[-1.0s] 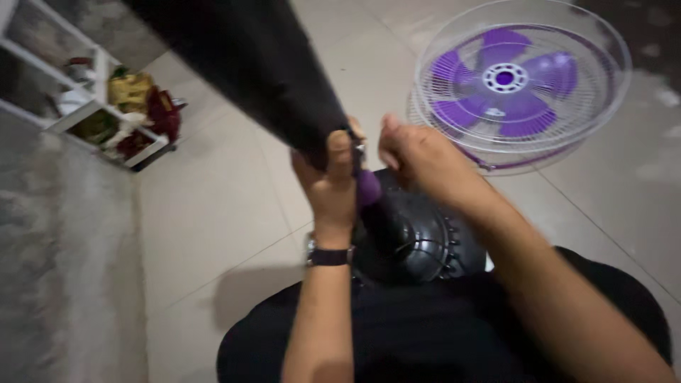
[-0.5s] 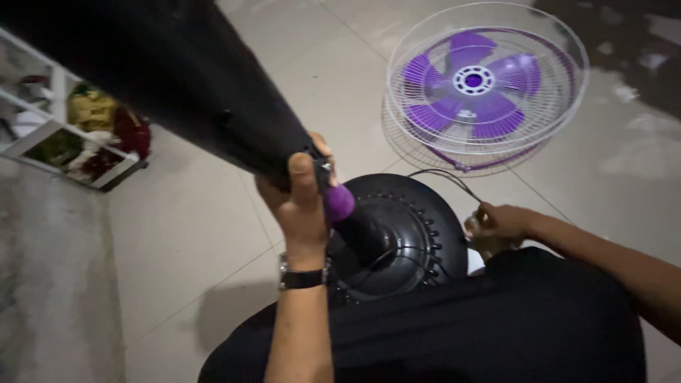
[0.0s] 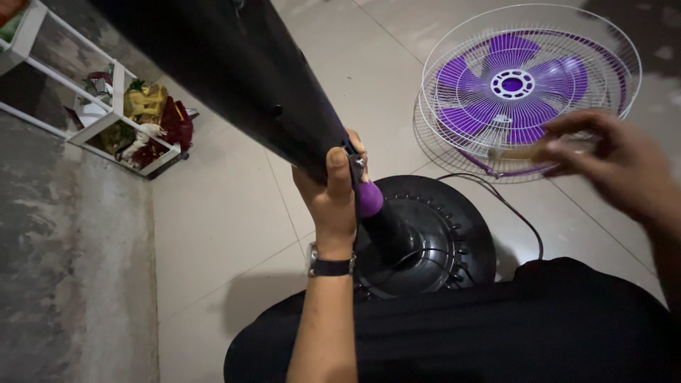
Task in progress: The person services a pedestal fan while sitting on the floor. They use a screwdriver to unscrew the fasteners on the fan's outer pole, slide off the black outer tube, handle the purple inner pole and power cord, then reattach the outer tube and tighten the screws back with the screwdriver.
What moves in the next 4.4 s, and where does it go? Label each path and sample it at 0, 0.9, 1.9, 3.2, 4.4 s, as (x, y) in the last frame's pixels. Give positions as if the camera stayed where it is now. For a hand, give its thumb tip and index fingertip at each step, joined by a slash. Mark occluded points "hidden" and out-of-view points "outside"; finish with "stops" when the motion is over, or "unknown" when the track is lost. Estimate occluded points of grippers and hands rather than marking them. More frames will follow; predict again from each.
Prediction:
screwdriver with amber handle: (524, 153) (486, 177) (490, 170) (500, 172) (494, 188)
right hand: (549, 151)/(548, 128) (554, 197)/(556, 174) (543, 196)/(571, 139) (557, 165)/(567, 168) (532, 218)/(572, 149)

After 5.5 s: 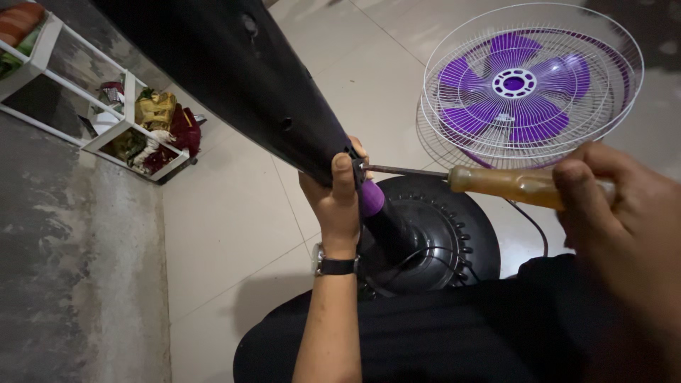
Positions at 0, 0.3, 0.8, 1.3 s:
right hand: (541, 183)/(565, 159) (531, 174)/(556, 152) (529, 191)/(556, 159) (529, 196)/(555, 153)

